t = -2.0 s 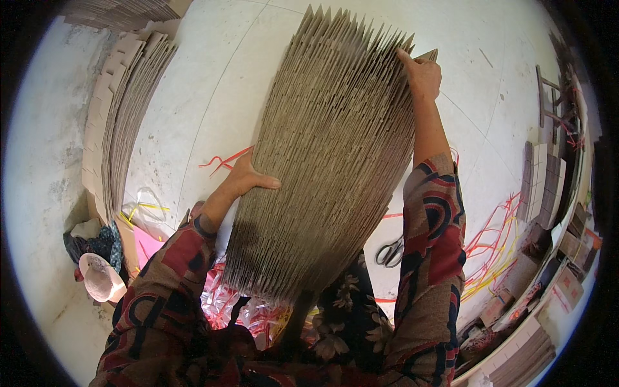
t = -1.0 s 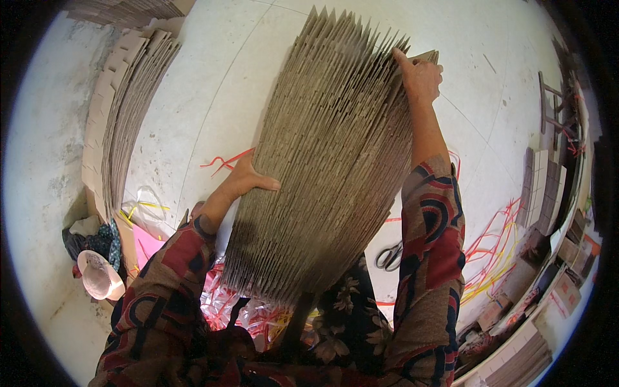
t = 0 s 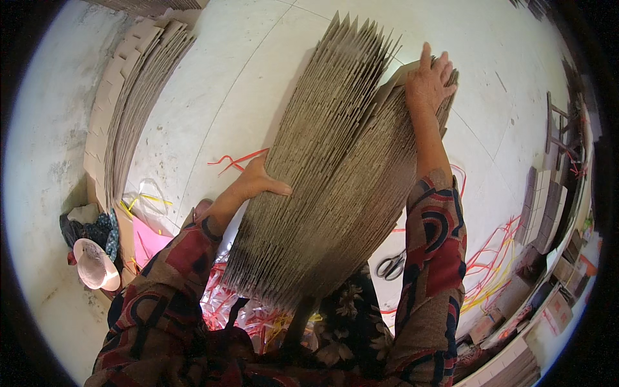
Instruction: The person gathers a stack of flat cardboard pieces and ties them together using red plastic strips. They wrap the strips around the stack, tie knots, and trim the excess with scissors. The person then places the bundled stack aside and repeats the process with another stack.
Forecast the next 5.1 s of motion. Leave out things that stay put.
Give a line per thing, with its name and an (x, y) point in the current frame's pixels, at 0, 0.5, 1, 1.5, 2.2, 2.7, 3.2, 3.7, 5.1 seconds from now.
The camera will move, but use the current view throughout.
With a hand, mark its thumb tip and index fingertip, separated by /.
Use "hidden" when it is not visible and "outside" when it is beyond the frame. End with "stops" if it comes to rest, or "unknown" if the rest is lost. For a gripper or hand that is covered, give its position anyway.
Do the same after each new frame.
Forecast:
stack of flat cardboard pieces: (334, 166) (336, 169) (335, 166) (332, 166) (337, 172) (302, 174) (314, 192) (304, 191) (331, 187)
loose flat cardboard sheet: hidden hidden hidden hidden (289, 112) (292, 105) (157, 25) (188, 70) (169, 60)
red plastic strip: (251, 156) (251, 156) (251, 156) (251, 156) (251, 156) (251, 156) (251, 156) (251, 156) (301, 82)
left hand: (289, 191)/(286, 153) (288, 191)/(285, 153) (287, 186)/(284, 152) (289, 188)/(283, 152) (277, 175)/(267, 141) (273, 174)/(267, 144) (136, 63)/(118, 27) (188, 122)/(183, 102) (322, 85)/(325, 102)
right hand: (414, 70)/(425, 47) (406, 73)/(395, 59) (402, 60)/(379, 38) (386, 57)/(369, 39) (372, 51)/(361, 40) (293, 159)/(275, 124) (295, 178)/(299, 152) (286, 180)/(290, 161) (279, 181)/(287, 169)

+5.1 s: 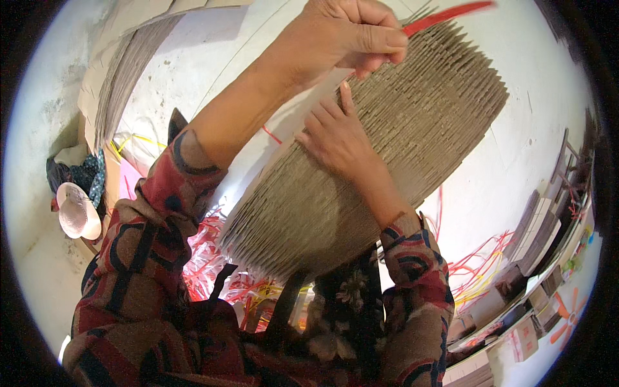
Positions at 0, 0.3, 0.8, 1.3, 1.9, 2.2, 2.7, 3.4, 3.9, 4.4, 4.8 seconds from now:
stack of flat cardboard pieces: (363, 155) (374, 153) (372, 157) (374, 163) (366, 162) stops
red plastic strip: (426, 21) (502, 191) (464, 173) (462, 185) (437, 164) (490, 221) (482, 214) (470, 205) (473, 210) (454, 187) (454, 189)
left hand: (412, 39)/(404, 58) (465, 170)/(462, 157) (439, 173)/(441, 172) (433, 166)/(434, 167) (427, 165)/(434, 166) (440, 177)/(440, 175) (444, 173)/(448, 169) (429, 157)/(422, 155) (458, 159)/(436, 164) (437, 146)/(416, 147) (434, 141)/(413, 144)
right hand: (302, 137)/(314, 125) (309, 144)/(308, 122) (393, 186)/(405, 179) (422, 174)/(440, 167) (424, 181)/(423, 185) (470, 184)/(478, 181) (435, 185)/(431, 172) (438, 181)/(432, 180) (460, 173)/(445, 184) (455, 164)/(442, 172) (424, 174)/(417, 165)

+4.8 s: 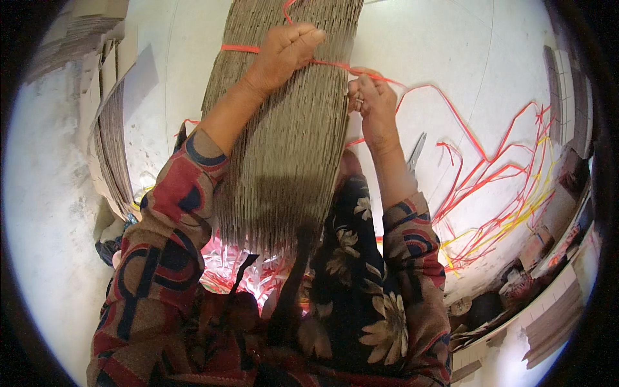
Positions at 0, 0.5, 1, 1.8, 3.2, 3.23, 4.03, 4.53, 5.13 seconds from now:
stack of flat cardboard pieces: (280, 106) (280, 106) (280, 106) (280, 106) (280, 106) (280, 106) (283, 92) (252, 110) (248, 112)
red plastic strip: (321, 63) (319, 63) (327, 63) (360, 59) (347, 62) (342, 61) (305, 19) stops
red plastic strip: (356, 142) (356, 142) (356, 142) (356, 142) (356, 142) (356, 142) (356, 142) (216, 123) (212, 94)
left hand: (321, 36)/(303, 56) (316, 30)/(300, 50) (342, 22)/(327, 41) (335, 55)/(342, 42) (331, 36)/(334, 31) (325, 40)/(330, 33) (253, 155)/(232, 127) (225, 126)/(224, 136) (198, 82)/(204, 85)
right hand: (360, 77)/(354, 73) (377, 50)/(374, 73) (365, 44)/(369, 68) (363, 63)/(353, 55) (371, 59)/(374, 77) (375, 62)/(373, 74) (316, 128)/(348, 85) (247, 171)/(235, 145) (243, 160)/(243, 146)

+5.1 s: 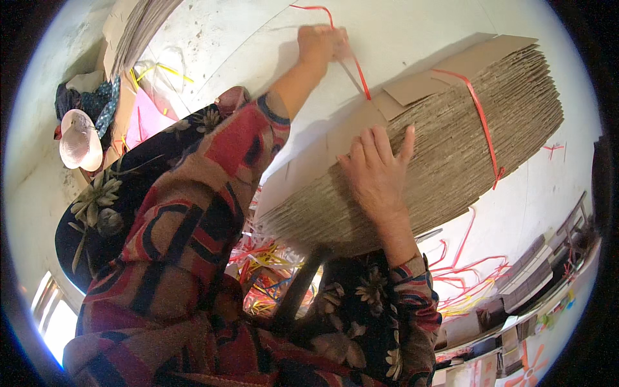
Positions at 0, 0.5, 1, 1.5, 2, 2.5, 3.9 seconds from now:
stack of flat cardboard pieces: (416, 150) (428, 156) (446, 169) (431, 173) stops
red plastic strip: (354, 60) (380, 87) (389, 138) (405, 126) (418, 185) (431, 176) (436, 192)
left hand: (347, 32)/(348, 40) (385, 85)/(382, 92) (417, 242)/(441, 237) (441, 214)/(453, 219) (440, 188)/(445, 192) (434, 187)/(441, 191) (437, 187)/(427, 188)
right hand: (344, 158)/(357, 148) (345, 157)/(355, 137) (386, 216)/(402, 199) (399, 208)/(425, 188) (413, 197)/(415, 196) (434, 188)/(432, 193) (433, 207)/(435, 182)

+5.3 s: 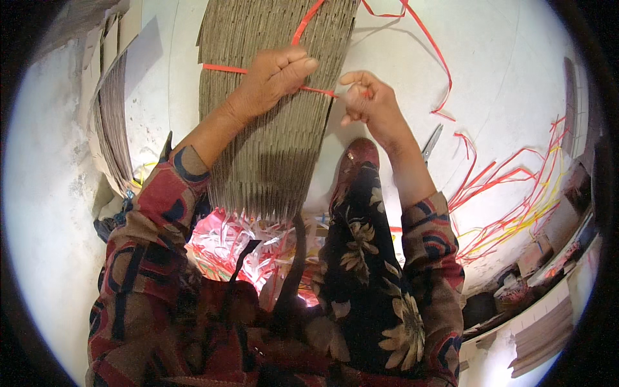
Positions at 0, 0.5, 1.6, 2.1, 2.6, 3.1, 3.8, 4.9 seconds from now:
red plastic strip: (314, 90) (310, 92) (280, 66) (354, 82) (346, 78) (345, 73) (341, 78) (364, 78)
gray-handled scissors: (429, 147) (429, 147) (429, 147) (429, 147) (429, 147) (429, 147) (429, 147) (407, 146)
left hand: (311, 65)/(292, 82) (311, 61)/(291, 80) (417, 85)/(410, 71) (349, 89)/(344, 86) (347, 66)/(358, 62) (341, 68)/(340, 66) (327, 74)/(331, 66) (436, 44)/(426, 49)
right hand: (344, 93)/(346, 101) (363, 76)/(353, 97) (372, 80)/(366, 70) (362, 84)/(353, 77) (355, 78)/(358, 73) (353, 73)/(356, 72) (386, 89)/(384, 86) (394, 161)/(394, 142)

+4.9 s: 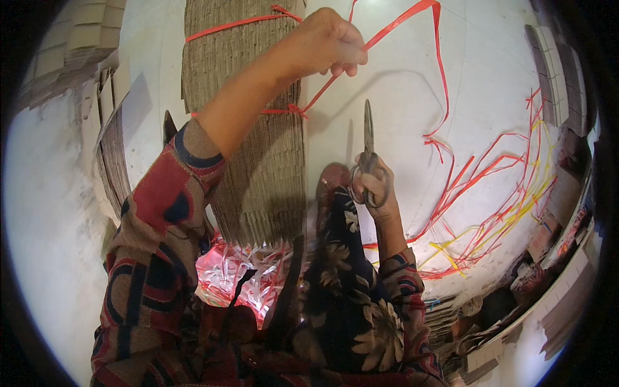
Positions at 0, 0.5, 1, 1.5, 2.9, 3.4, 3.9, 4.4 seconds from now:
red plastic strip: (247, 21) (247, 21) (247, 21) (247, 21) (302, 36) (246, 22) stops
red plastic strip: (298, 110) (293, 110) (294, 109) (253, 112) stops
gray-handled scissors: (368, 160) (337, 149) (331, 134) (347, 136) (317, 56) (355, 88) (372, 129) (372, 129)
left hand: (364, 59)/(358, 67) (380, 59)/(373, 69) (384, 57)/(378, 68) (320, 27)/(319, 28) (364, 9)/(357, 5) (429, 129)/(420, 121) (392, 186)/(391, 178) (180, 131)/(176, 114)
right hand: (359, 176)/(358, 159) (323, 166)/(335, 148) (312, 144)/(330, 133) (330, 140)/(344, 141) (293, 54)/(319, 59) (351, 111)/(368, 100) (453, 172)/(449, 158) (396, 140)/(400, 125)

